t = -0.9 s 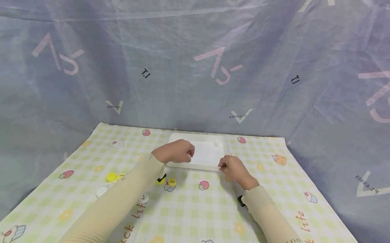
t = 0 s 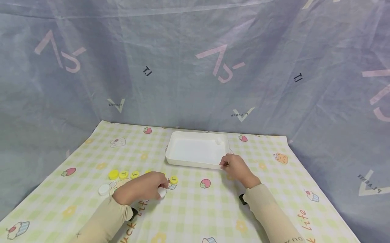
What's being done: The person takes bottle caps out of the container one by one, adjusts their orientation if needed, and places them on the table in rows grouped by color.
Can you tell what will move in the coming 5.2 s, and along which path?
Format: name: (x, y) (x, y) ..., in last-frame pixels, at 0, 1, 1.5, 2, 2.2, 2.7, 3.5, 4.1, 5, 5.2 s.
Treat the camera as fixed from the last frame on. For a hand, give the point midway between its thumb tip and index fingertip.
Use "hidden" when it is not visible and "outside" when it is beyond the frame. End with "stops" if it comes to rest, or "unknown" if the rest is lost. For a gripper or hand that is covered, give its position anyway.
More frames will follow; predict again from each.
left hand: (165, 194) (163, 202) (164, 199) (190, 159) (205, 145) (220, 137) (220, 143) stops

